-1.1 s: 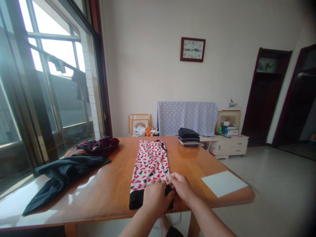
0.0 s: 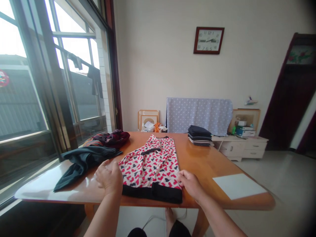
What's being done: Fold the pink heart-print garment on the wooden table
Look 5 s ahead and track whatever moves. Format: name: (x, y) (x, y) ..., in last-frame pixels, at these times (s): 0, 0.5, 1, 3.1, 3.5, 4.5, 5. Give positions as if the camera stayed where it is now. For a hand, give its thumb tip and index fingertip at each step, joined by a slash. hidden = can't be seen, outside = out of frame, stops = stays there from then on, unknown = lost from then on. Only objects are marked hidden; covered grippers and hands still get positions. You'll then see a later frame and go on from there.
pink heart-print garment with black trim: (154, 167) (154, 163) (156, 159) (153, 162) (150, 164) stops
left hand: (115, 161)/(109, 162) (142, 154)/(142, 154) (153, 151)/(153, 150) (154, 158)/(154, 157) (156, 159)/(156, 160) stops
right hand: (179, 174)/(178, 179) (177, 162)/(177, 168) (173, 148)/(173, 153) (174, 157)/(175, 159) stops

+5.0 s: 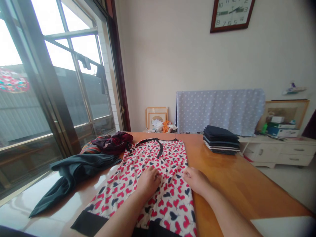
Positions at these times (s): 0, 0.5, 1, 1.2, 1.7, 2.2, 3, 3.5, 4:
pink heart-print garment with black trim: (151, 178) (152, 179) (150, 180) (151, 180) (151, 178) (149, 176) (150, 173) (143, 173) (133, 173)
left hand: (160, 176)/(160, 177) (161, 177)/(160, 179) (161, 177)/(161, 179) (162, 179)/(160, 181) (147, 169)/(145, 172) (142, 165)/(142, 168) (151, 175)/(154, 176) (160, 205)/(164, 204) (116, 194)/(118, 190)
right hand: (185, 176)/(186, 178) (184, 175)/(186, 179) (185, 176)/(186, 179) (185, 175)/(187, 178) (184, 178)/(186, 180) (167, 160)/(169, 164) (169, 145)/(169, 147) (170, 139)/(170, 140) (139, 134)/(139, 135)

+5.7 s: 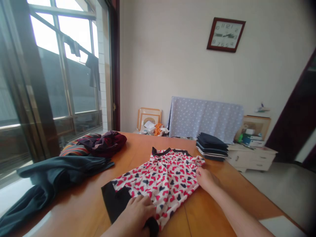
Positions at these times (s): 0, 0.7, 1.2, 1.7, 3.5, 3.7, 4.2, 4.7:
pink heart-print garment with black trim: (160, 181) (175, 203) (184, 211) (188, 217) (182, 202) (181, 204) (179, 204) (175, 196)
left hand: (149, 228)/(156, 225) (134, 198)/(132, 200) (124, 216)/(126, 215) (143, 202)/(138, 193) (180, 167)/(178, 166) (174, 168)/(172, 169) (173, 170)/(169, 171) (168, 167)/(166, 163)
right hand: (199, 176)/(198, 176) (241, 208)/(243, 202) (271, 229)/(270, 232) (261, 211)/(264, 217) (221, 183)/(218, 182) (212, 184)/(213, 186) (212, 200)/(210, 200) (202, 167)/(201, 166)

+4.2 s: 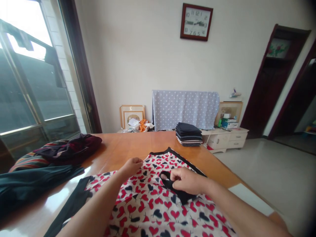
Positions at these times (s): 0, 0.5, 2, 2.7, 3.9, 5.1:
pink heart-print garment with black trim: (148, 197) (150, 189) (151, 187) (147, 210) (143, 195) (143, 198)
left hand: (145, 165)/(143, 166) (144, 163)/(142, 159) (149, 156)/(148, 156) (144, 183)/(146, 181) (107, 168)/(110, 164) (162, 175)/(158, 167)
right hand: (176, 187)/(175, 187) (176, 156)/(175, 156) (176, 152)/(178, 151) (195, 175)/(193, 175) (189, 159)/(189, 160) (185, 182)/(189, 190)

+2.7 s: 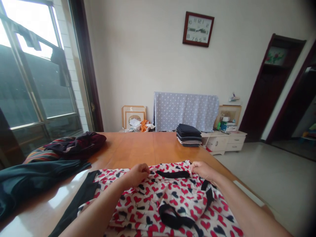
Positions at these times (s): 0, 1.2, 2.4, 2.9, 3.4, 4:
pink heart-print garment with black trim: (151, 201) (146, 189) (147, 190) (148, 191) (147, 191) (152, 191)
left hand: (148, 176)/(149, 175) (113, 163)/(115, 160) (165, 170)/(160, 163) (162, 171)/(157, 178) (154, 200)/(163, 192) (163, 165)/(155, 172)
right hand: (194, 171)/(192, 171) (189, 157)/(189, 158) (186, 176)/(189, 183) (194, 179)/(195, 184) (214, 198)/(202, 194) (195, 165)/(196, 170)

